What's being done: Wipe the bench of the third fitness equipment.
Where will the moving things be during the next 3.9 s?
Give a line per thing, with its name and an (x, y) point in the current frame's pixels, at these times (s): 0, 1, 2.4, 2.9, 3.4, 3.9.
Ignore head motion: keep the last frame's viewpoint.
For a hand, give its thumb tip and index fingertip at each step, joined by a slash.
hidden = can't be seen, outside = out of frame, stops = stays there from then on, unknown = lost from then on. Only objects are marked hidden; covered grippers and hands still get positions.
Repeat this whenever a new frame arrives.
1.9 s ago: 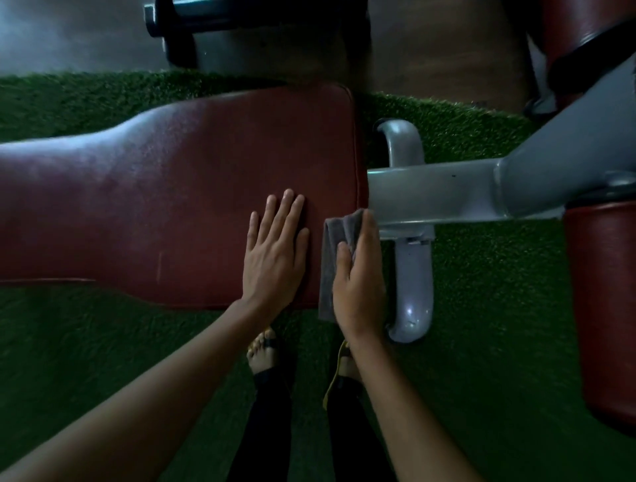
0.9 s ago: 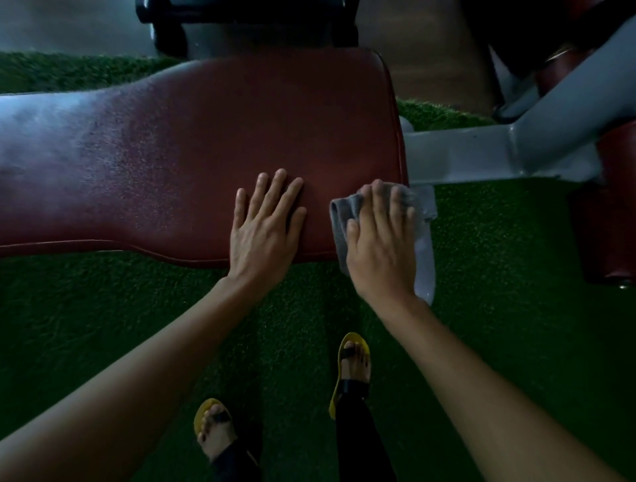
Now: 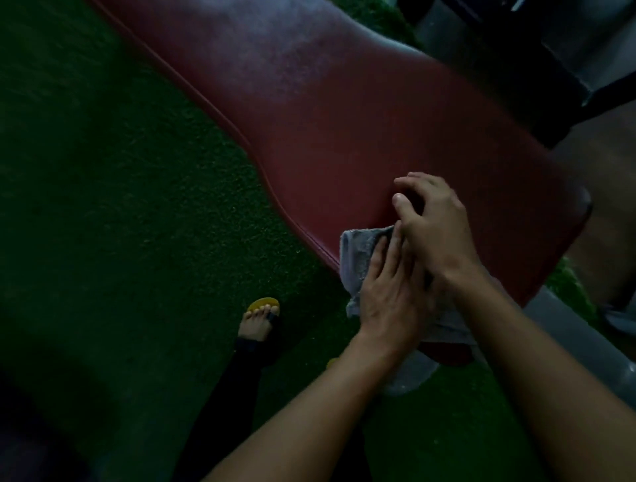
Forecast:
gray cleaning rag: (383, 273) (416, 289) (437, 338) (376, 271) (333, 247) (318, 208)
left hand: (444, 278)/(422, 230) (397, 286)/(344, 287) (429, 334)/(379, 330) (357, 257)/(308, 255) (328, 241)/(284, 235) (293, 200)/(257, 192)
right hand: (398, 193)/(395, 178) (368, 218)/(369, 184) (358, 197)/(355, 162) (332, 184)/(328, 154) (288, 125)/(285, 94) (288, 127)/(283, 95)

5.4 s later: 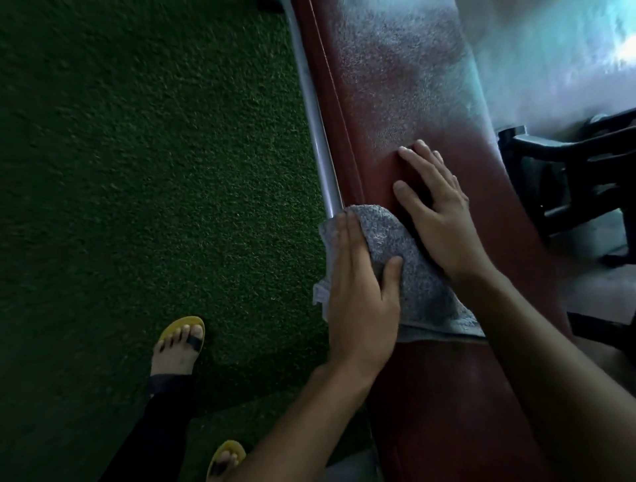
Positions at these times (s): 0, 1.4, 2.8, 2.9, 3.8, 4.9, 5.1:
gray cleaning rag: (397, 273) (430, 277) (389, 206) (395, 236) (363, 104) (345, 32) outside
left hand: (399, 251)/(350, 207) (462, 349)/(464, 301) (382, 188)/(338, 151) (388, 215)/(344, 174) (343, 90)/(307, 64) (327, 6)/outside outside
right hand: (398, 183)/(401, 149) (515, 251)/(516, 232) (381, 116)/(381, 81) (387, 98)/(388, 62) (363, 47)/(367, 13) outside outside

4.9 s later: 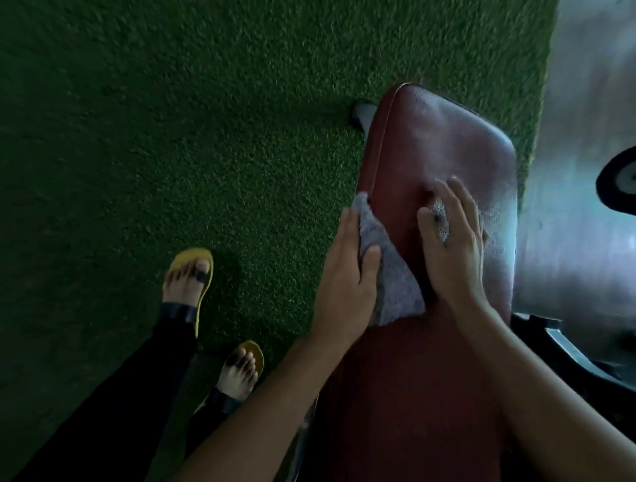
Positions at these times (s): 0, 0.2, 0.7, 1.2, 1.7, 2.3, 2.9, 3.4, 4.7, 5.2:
gray cleaning rag: (385, 270) (396, 203) (392, 212) (396, 196) (418, 142) (436, 125) (424, 105) (415, 99) (456, 128) (465, 123)
left hand: (377, 243)/(356, 205) (386, 180)/(368, 147) (380, 193)/(365, 155) (387, 177)/(370, 137) (444, 148)/(446, 121) (451, 138)/(465, 130) (434, 91)/(446, 99) (423, 85)/(434, 99) (476, 115)/(479, 127) (481, 128)/(501, 126)
right hand: (427, 210)/(439, 180) (437, 161)/(452, 132) (434, 161)/(445, 134) (431, 160)/(443, 133) (476, 179)/(494, 169) (476, 177)/(496, 170) (469, 152)/(492, 163) (470, 148)/(495, 163) (470, 147)/(492, 167) (478, 202)/(489, 226)

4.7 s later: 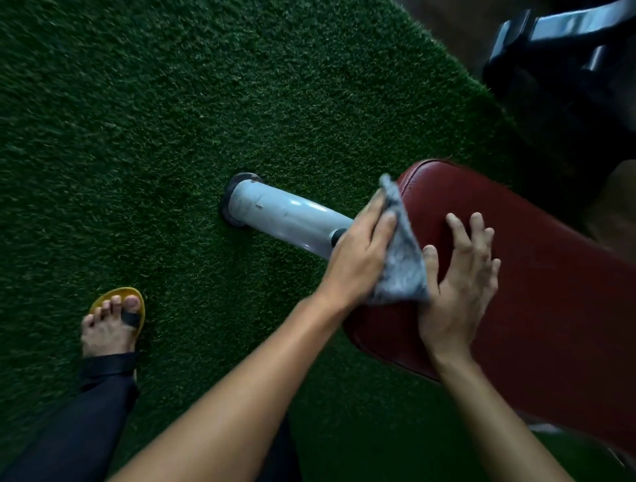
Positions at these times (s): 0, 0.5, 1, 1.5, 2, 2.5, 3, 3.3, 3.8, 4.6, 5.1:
gray cleaning rag: (397, 248) (404, 249) (417, 228) (443, 196) (440, 181) (486, 188) (520, 218) (526, 216) (577, 248) (631, 275) outside
left hand: (388, 216)/(385, 189) (415, 227)/(404, 175) (424, 231)/(444, 186) (464, 183)/(467, 163) (442, 170)/(455, 169) (495, 184)/(509, 189) (546, 213)/(540, 220) (543, 212)/(544, 219) (598, 243)/(597, 245) outside outside
right hand: (434, 250)/(456, 218) (493, 260)/(515, 246) (492, 261)/(516, 248) (501, 237)/(523, 240) (507, 238)/(529, 272) (527, 269)/(539, 302) (550, 281)/(556, 306) (585, 292)/(595, 315) (590, 286)/(590, 308) outside outside

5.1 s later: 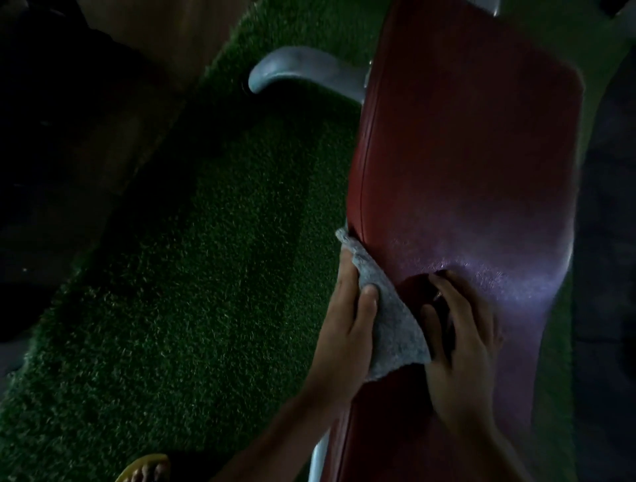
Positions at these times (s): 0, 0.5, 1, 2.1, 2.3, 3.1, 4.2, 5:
gray cleaning rag: (384, 316) (385, 199) (395, 129) (416, 45) (423, 73) (471, 135) (491, 126) (538, 131)
left hand: (372, 284)/(351, 243) (374, 164)/(361, 134) (383, 103)/(378, 71) (426, 16)/outside (455, 83)/(443, 49) (455, 103)/(464, 72) (455, 145)/(455, 120) (522, 167)/(519, 154)
right hand: (428, 310)/(438, 274) (451, 180)/(458, 149) (459, 85)/(469, 63) (501, 122)/(512, 108) (514, 159)/(523, 144) (486, 156)/(502, 138) (500, 168)/(516, 152) (557, 208)/(563, 184)

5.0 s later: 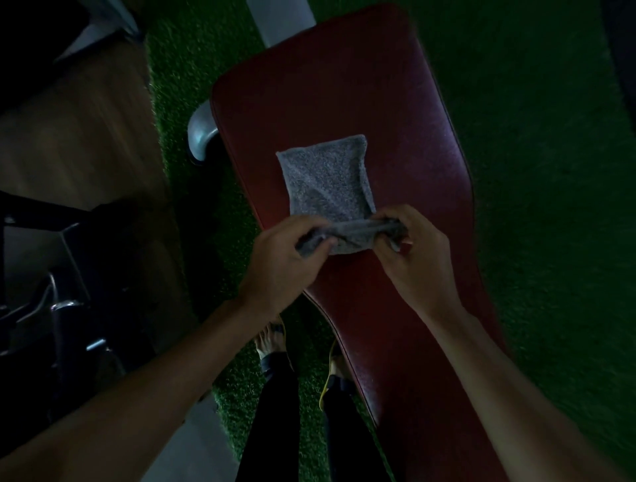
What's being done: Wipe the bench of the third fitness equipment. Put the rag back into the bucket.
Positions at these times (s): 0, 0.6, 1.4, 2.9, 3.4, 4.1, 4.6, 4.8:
gray cleaning rag: (333, 199) (323, 187) (323, 187) outside hidden hidden hidden hidden
left hand: (332, 238)/(329, 225) (273, 175)/(269, 154) (270, 176)/(263, 146) outside unknown
right hand: (376, 235)/(370, 219) (341, 183)/(349, 155) (340, 176)/(369, 155) outside unknown

